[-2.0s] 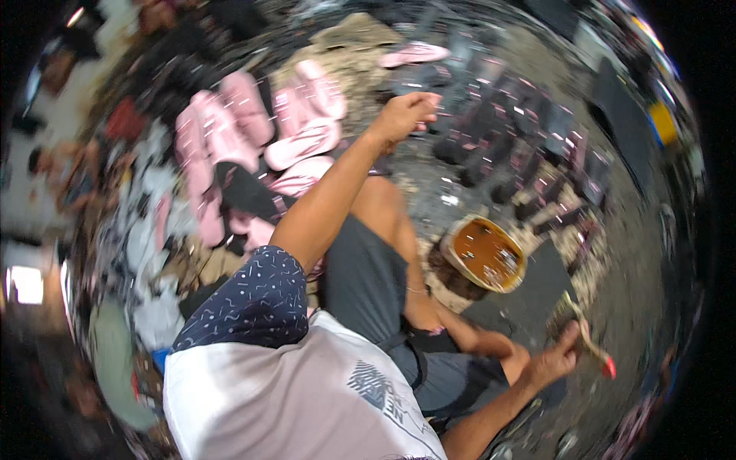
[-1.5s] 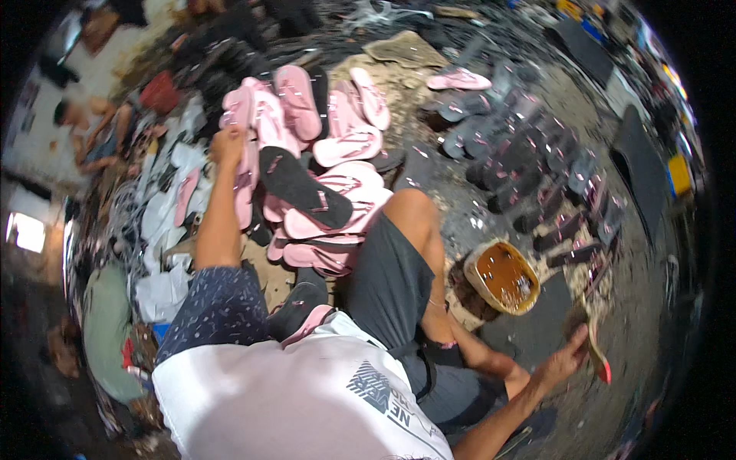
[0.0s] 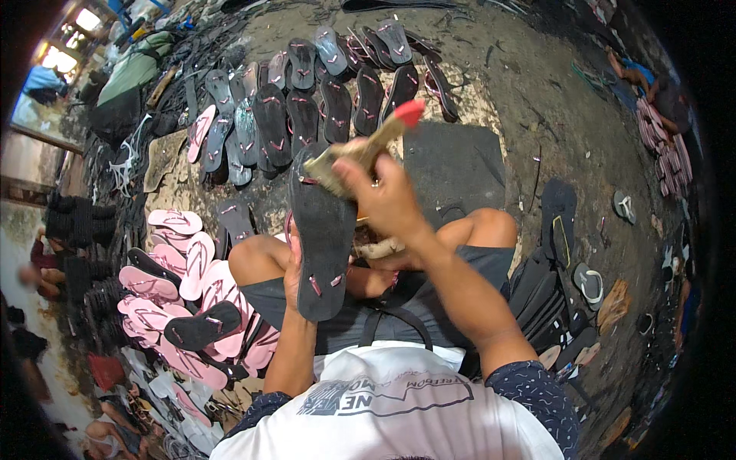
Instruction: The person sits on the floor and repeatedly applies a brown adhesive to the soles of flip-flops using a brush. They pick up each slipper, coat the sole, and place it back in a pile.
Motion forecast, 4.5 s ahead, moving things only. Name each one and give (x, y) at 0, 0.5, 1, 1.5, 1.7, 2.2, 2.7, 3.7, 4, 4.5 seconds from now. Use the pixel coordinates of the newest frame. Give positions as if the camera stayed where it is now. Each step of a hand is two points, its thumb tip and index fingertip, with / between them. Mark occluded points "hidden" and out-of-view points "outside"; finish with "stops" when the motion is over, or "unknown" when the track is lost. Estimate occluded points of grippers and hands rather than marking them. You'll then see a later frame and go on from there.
wooden brush with red tip: (362, 152) (358, 221) (330, 214) (473, 196) (478, 174) (439, 119) (363, 178) (418, 164) (425, 163) (458, 123)
pink flip-flop with black sole: (321, 232) (301, 194) (318, 186) (307, 107) stops
pink flip-flop with black sole: hidden hidden hidden hidden (174, 356) (186, 352) (212, 310) (193, 310) (171, 280) (234, 236)
left hand: (286, 243)/(296, 214) (277, 207)/(285, 180) (289, 197)/(311, 176) (282, 149)/(291, 150) (241, 186)/(241, 172) (207, 352)/(197, 356) (197, 328)/(188, 319) (194, 285)/(171, 283) (191, 296)/(168, 284) (212, 253)/(229, 232)
right hand: (342, 164)/(341, 149) (337, 249)/(332, 235) (326, 241)/(323, 221) (449, 204)/(448, 174) (467, 174)/(472, 146) (430, 132)/(430, 120) (363, 182)/(364, 170) (412, 179)/(411, 170) (415, 175)/(413, 166) (434, 126)/(429, 122)

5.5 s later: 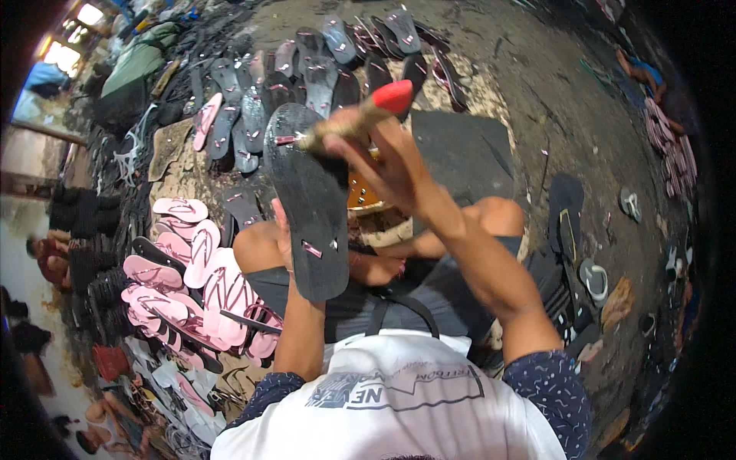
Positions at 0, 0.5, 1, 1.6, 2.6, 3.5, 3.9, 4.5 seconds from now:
wooden brush with red tip: (354, 120) (330, 129) (509, 195) (470, 152) (438, 157) (363, 117) (351, 102) (325, 140)
pink flip-flop with black sole: (307, 201) (336, 185) (349, 83) (351, 76) stops
pink flip-flop with black sole: hidden hidden hidden (140, 328) (252, 253) (342, 228) (315, 219) (336, 203)
left hand: (268, 205)/(309, 177) (290, 172)/(327, 150) (321, 102)/(345, 97) (167, 312)/(153, 327) (260, 291)/(248, 268) (300, 224)/(327, 201) (271, 227)/(302, 206) (293, 179)/(329, 163)
right hand: (331, 159)/(329, 137) (322, 180)/(327, 166) (487, 202)/(485, 184) (460, 154)/(459, 132) (446, 159)/(443, 146) (344, 145)/(345, 132) (329, 133)/(331, 111) (318, 175)/(324, 156)

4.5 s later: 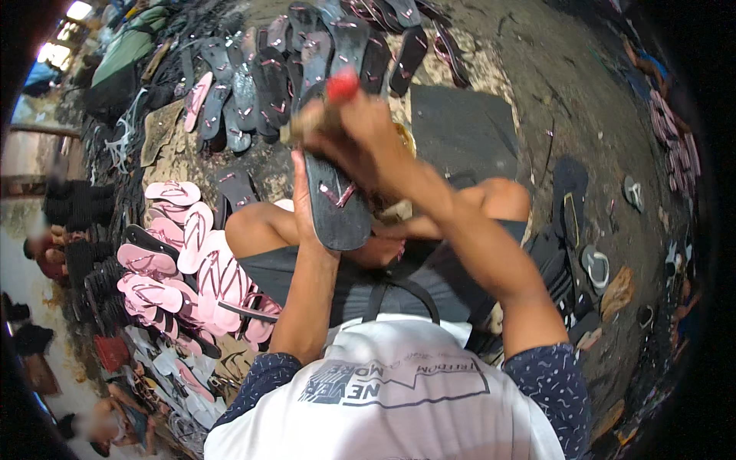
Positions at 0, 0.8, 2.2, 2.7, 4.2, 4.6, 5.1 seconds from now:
wooden brush with red tip: (322, 109) (547, 184) (426, 121) (367, 166) (534, 203) (547, 189) (468, 134)
pink flip-flop with black sole: (333, 178) (388, 41) stops
pink flip-flop with black sole: hidden hidden (237, 215) (338, 175) (415, 103) (436, 46) (436, 46)
left hand: (287, 152)/(326, 135) (333, 80)/(344, 79) (218, 231)/(243, 197) (305, 171)/(339, 151) (388, 80)/(417, 82) (401, 85)/(413, 92) (182, 227)/(178, 234)
right hand: (314, 148)/(321, 127) (520, 178)/(520, 164) (424, 136)/(422, 126) (348, 172)/(345, 160) (495, 203)/(503, 186) (523, 181)/(527, 166) (446, 141)/(448, 122)

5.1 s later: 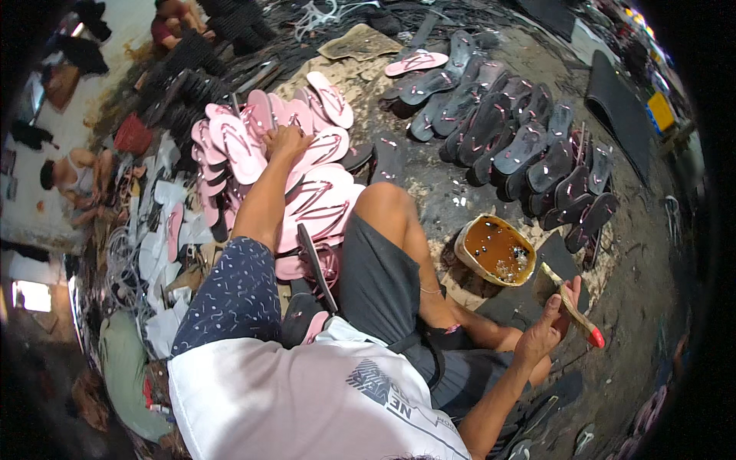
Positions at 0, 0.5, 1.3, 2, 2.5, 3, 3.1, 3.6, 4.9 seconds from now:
wooden brush with red tip: (570, 306) (522, 245) (567, 243) (592, 233) (522, 257) (570, 375) (576, 391) (566, 347) (551, 226)
pink flip-flop with black sole: (294, 129) (205, 102) (489, 243) (468, 231) (495, 206) (555, 209) (576, 193) (582, 151) (582, 151)
left hand: (307, 132)/(296, 132) (181, 97)/(186, 80) (498, 234)/(513, 219) (453, 222)/(489, 225) (494, 205)/(518, 199) (552, 198)/(563, 207) (581, 171)/(590, 180) (450, 122)/(445, 120) (451, 213)/(479, 227)
right hand: (558, 298)/(566, 287) (513, 250)/(518, 246) (541, 244)/(551, 230) (569, 239)/(583, 228) (493, 263)/(513, 257) (553, 354)/(563, 348) (563, 369)/(573, 365) (559, 333)/(565, 324) (530, 232)/(538, 222)

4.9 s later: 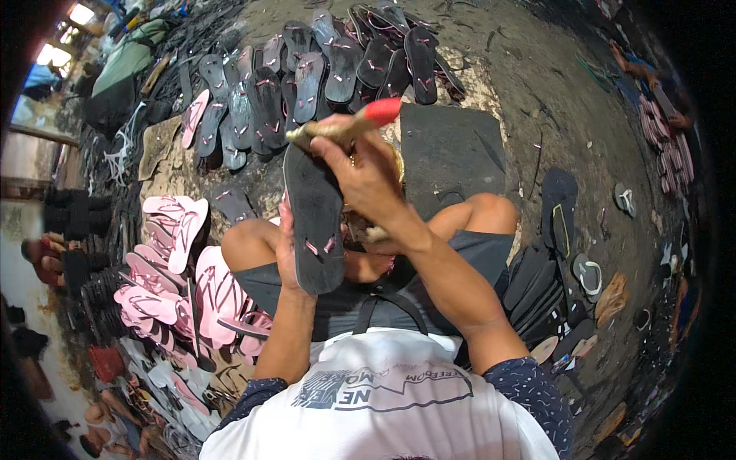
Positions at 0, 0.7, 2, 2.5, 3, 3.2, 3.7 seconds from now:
wooden brush with red tip: (343, 125) (387, 85) (379, 223) (532, 203) (485, 168) (455, 140) (408, 127)
pink flip-flop with black sole: (314, 213) (309, 207) (306, 142) (351, 27) stops
pink flip-flop with black sole: (187, 233) (187, 233) (187, 233) (187, 233) (189, 227) (169, 260) (236, 220)
left hand: (271, 206)/(303, 189) (265, 215)/(307, 189) (279, 141)/(315, 130) (324, 51)/(333, 54) (200, 243)/(186, 232) (178, 243)/(172, 236) (245, 251)/(230, 226)
right hand: (327, 153)/(329, 137) (351, 114)/(350, 101) (357, 240)/(355, 218) (505, 204)/(508, 189) (469, 165)/(470, 147) (434, 145)/(433, 140) (393, 151)/(393, 140)

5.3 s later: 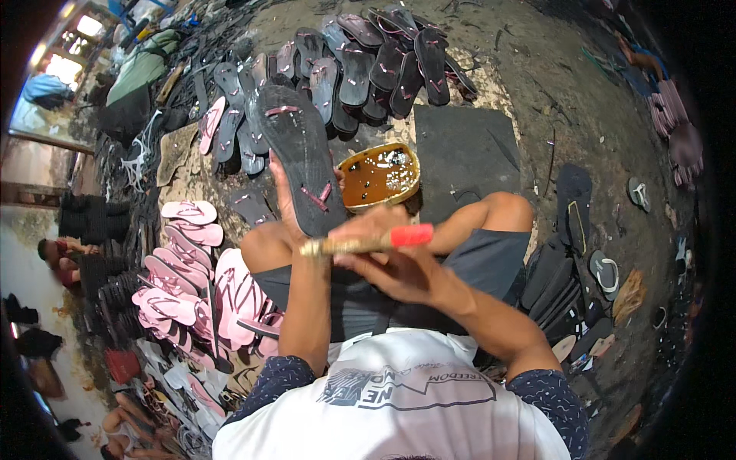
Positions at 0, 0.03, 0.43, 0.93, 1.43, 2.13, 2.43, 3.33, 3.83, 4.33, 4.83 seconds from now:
wooden brush with red tip: (366, 242) (362, 233) (351, 228) (524, 184) (487, 163) (410, 145) (404, 134) (393, 79) (357, 141) (332, 136) (518, 196)
pink flip-flop with black sole: (299, 161) (304, 164) (317, 155) (319, 87) (319, 87) (319, 87) (319, 87) (319, 87) (319, 87) (319, 87) hidden
pink flip-flop with black sole: (189, 212) (189, 212) (189, 212) (189, 212) (190, 210) (178, 206) (252, 229) (338, 209) (305, 183) (334, 172) (304, 74)
left hand: (271, 170)/(308, 148) (277, 170)/(313, 148) (297, 155)/(325, 141) (301, 71)/(319, 71) (196, 204)/(184, 201) (168, 218)/(171, 221) (267, 253)/(254, 233) (305, 221)/(316, 187) (275, 190)/(287, 160) (293, 172)/(316, 146) (278, 81)/(298, 70)
right hand: (337, 271)/(333, 250) (337, 258)/(333, 238) (348, 241)/(343, 221) (494, 187)/(500, 171) (465, 168)/(468, 152) (400, 158)/(402, 150) (392, 159)/(393, 147) (354, 113)/(356, 101) (332, 184)/(330, 161) (325, 198)/(323, 177) (482, 204)/(492, 186)

